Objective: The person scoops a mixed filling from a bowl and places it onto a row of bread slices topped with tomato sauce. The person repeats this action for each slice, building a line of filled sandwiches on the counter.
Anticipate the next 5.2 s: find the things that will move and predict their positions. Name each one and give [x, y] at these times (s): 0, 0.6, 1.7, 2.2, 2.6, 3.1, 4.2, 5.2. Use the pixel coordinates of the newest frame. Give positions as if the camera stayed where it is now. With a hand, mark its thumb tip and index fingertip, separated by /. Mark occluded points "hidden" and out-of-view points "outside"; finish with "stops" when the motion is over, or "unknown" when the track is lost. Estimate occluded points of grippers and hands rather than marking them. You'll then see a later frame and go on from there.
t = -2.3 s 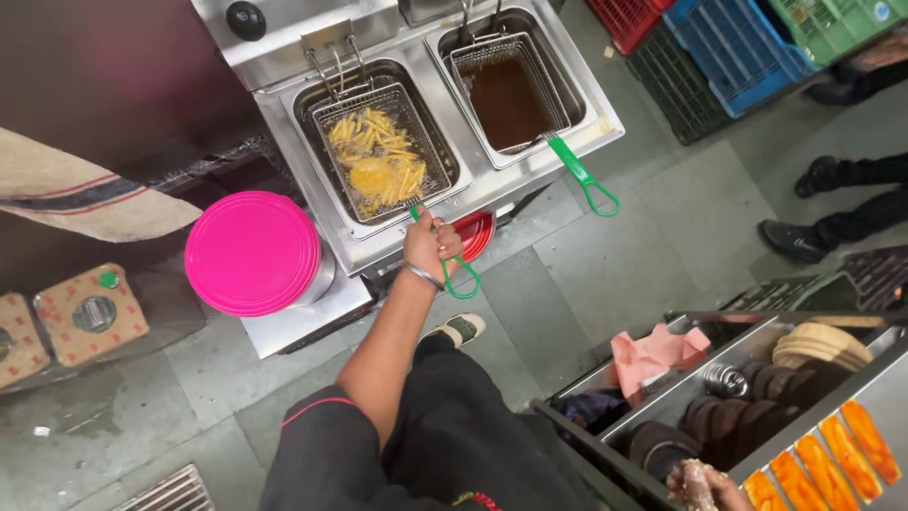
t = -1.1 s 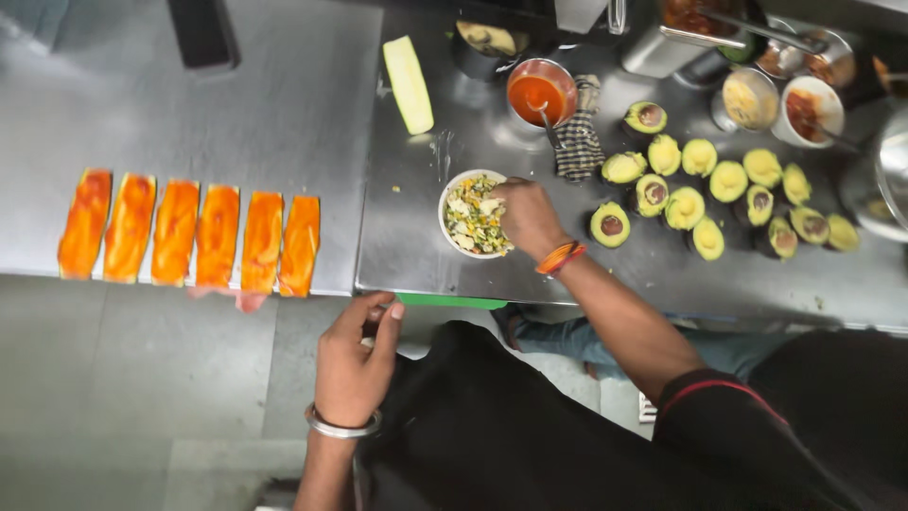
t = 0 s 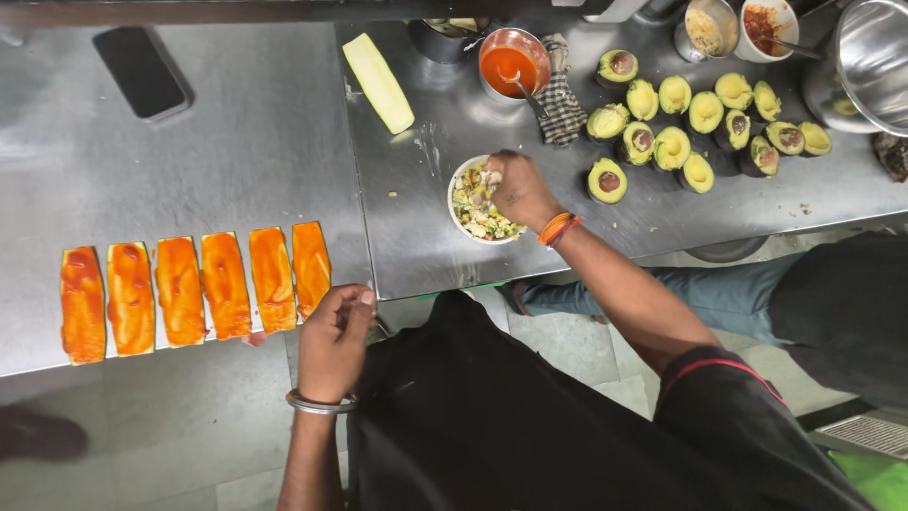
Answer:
left hand: [371, 300]/[372, 297] [390, 299]/[388, 297] [389, 298]/[385, 295] [390, 301]/[385, 300] [391, 302]/[388, 301] [391, 306]/[388, 303] [393, 303]/[392, 301] [385, 309]/[383, 307]
right hand: [499, 192]/[485, 172] [490, 194]/[464, 179] [490, 210]/[479, 172] [502, 201]/[484, 187] [500, 204]/[463, 189] [492, 211]/[463, 185] [500, 191]/[481, 178] [484, 207]/[463, 186]

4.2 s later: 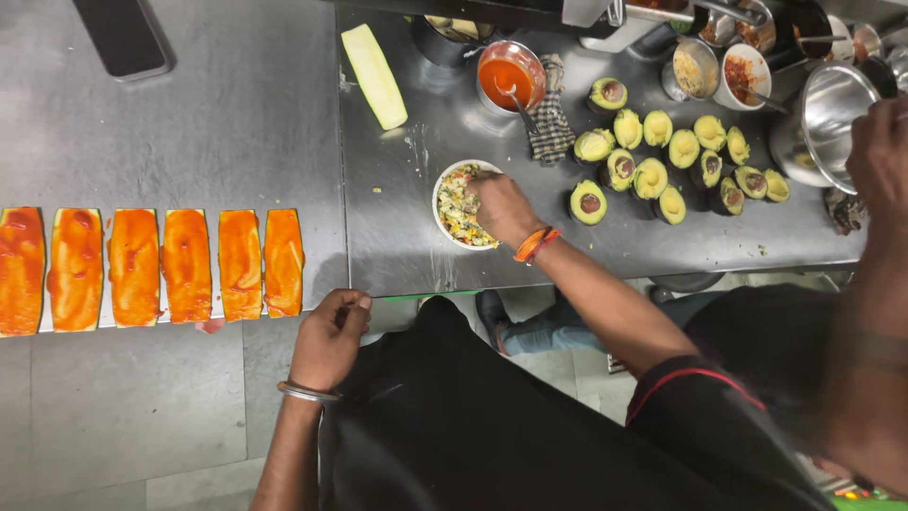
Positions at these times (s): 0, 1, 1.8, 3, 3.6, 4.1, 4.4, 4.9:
left hand: [367, 302]/[365, 300] [358, 309]/[356, 306] [357, 308]/[355, 306] [348, 313]/[349, 311] stops
right hand: [484, 200]/[466, 184] [466, 214]/[447, 190] [483, 204]/[464, 200] [464, 208]/[437, 196] [489, 204]/[454, 180] [493, 205]/[463, 189] [489, 206]/[456, 176] [482, 195]/[460, 182]

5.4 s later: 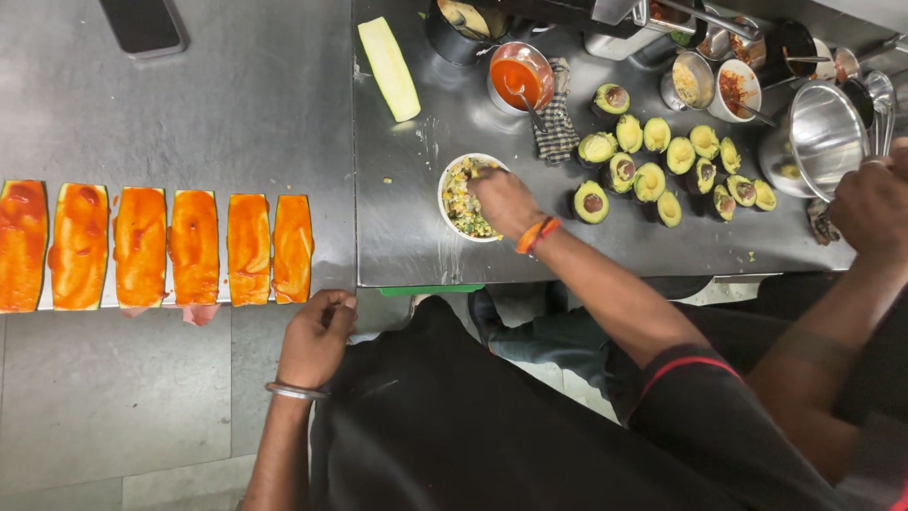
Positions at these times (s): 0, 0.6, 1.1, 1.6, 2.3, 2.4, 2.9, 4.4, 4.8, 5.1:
white bowl of mixed filling: [477, 197] [477, 197] [469, 191] [466, 204] [461, 209] [460, 209] [461, 204] stops
left hand: [353, 303]/[352, 302] [365, 299]/[364, 298] [433, 180]/[424, 167] [435, 231]/[419, 231] [433, 230]/[419, 206] [434, 230]/[424, 205] [433, 229]/[423, 208] [436, 221]/[423, 206] stops
right hand: [492, 196]/[473, 187] [500, 198]/[473, 183] [501, 189]/[480, 156] [498, 197]/[490, 182] [486, 218]/[483, 179] [471, 222]/[467, 181] [470, 202]/[451, 178] [484, 217]/[452, 185] [478, 211]/[449, 188] [482, 224]/[449, 201]

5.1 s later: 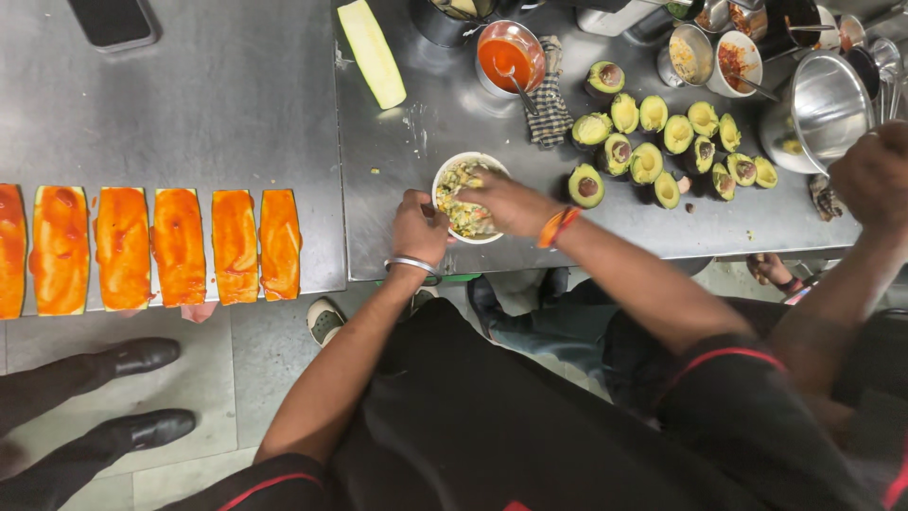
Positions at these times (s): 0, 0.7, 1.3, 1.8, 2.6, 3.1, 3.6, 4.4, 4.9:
white bowl of mixed filling: [474, 197] [475, 195] [478, 195] [478, 196] [475, 197] [475, 198] [476, 198] [430, 187] [419, 184]
left hand: [442, 214]/[429, 199] [445, 217]/[434, 205] [448, 217]/[437, 206] [448, 216]/[437, 206] [446, 215]/[435, 205] [445, 218]/[434, 208] [437, 202]/[422, 192] [404, 206]/[394, 195] [405, 206]/[388, 193]
right hand: [488, 218]/[454, 194] [468, 211]/[448, 194] [487, 203]/[467, 184] [471, 198]/[453, 180] [496, 212]/[467, 181] [498, 208]/[469, 180] [495, 204]/[467, 185] [437, 201]/[419, 163] [437, 196]/[410, 173]

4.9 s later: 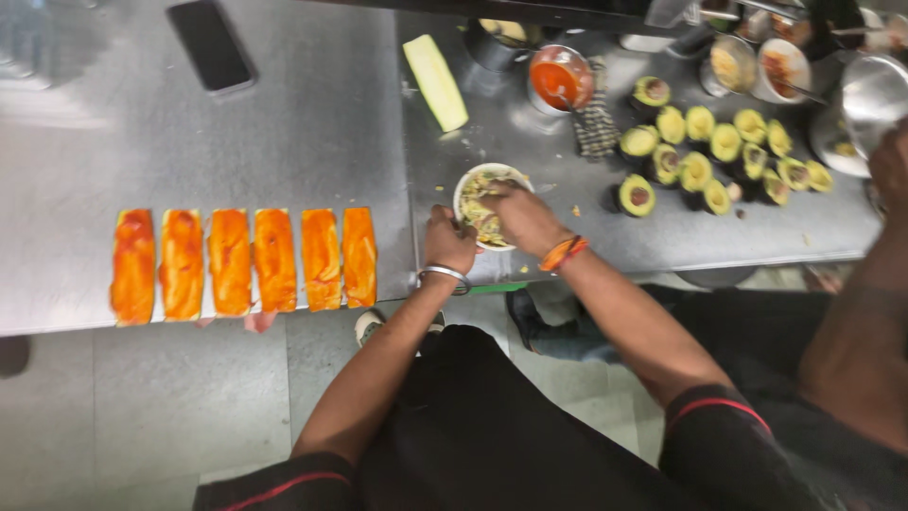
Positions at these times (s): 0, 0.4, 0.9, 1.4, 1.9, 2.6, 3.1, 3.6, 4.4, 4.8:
portion of mixed vegetable filling: hidden hidden [500, 178] [498, 182] [481, 179] [488, 174] [496, 172] [516, 181] [171, 294] [127, 316]
left hand: [472, 226]/[457, 214] [459, 223]/[443, 214] [437, 240]/[428, 230] [387, 310]/[387, 302] [359, 340]/[361, 334] [354, 351]/[356, 344] [353, 355]/[354, 348] [307, 362]/[311, 356] [52, 390]/[59, 382] [52, 393]/[59, 385]
right hand: [507, 218]/[483, 196] [505, 213]/[484, 193] [501, 167]/[485, 166] [496, 158]/[490, 169] [485, 169]/[470, 166] [491, 148]/[484, 164] [490, 135]/[496, 161] [523, 138]/[533, 154] [180, 312]/[156, 287] [152, 334]/[113, 308]

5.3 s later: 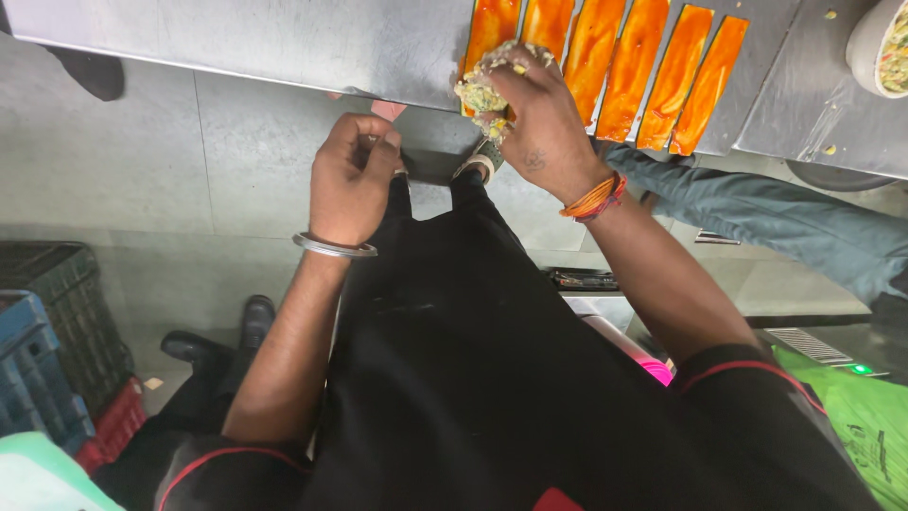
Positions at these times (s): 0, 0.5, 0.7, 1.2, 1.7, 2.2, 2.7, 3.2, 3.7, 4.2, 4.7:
portion of mixed vegetable filling: [481, 94] [483, 94] [487, 92] [488, 93] [514, 76] stops
left hand: [392, 141]/[390, 137] [420, 117]/[415, 98] [448, 103]/[449, 63] [455, 103]/[473, 76] [429, 89]/[445, 63] [504, 98]/[497, 87] [565, 121]/[555, 107] [571, 130]/[558, 118] [558, 131]/[543, 123] stops
right hand: [485, 116]/[481, 76] [491, 117]/[492, 78] [505, 115]/[505, 78] [508, 113]/[495, 90] [724, 93]/[738, 76] [894, 55]/[903, 18] [876, 46]/[883, 19] [896, 34]/[897, 7] [901, 49]/[907, 17] [891, 45]/outside outside

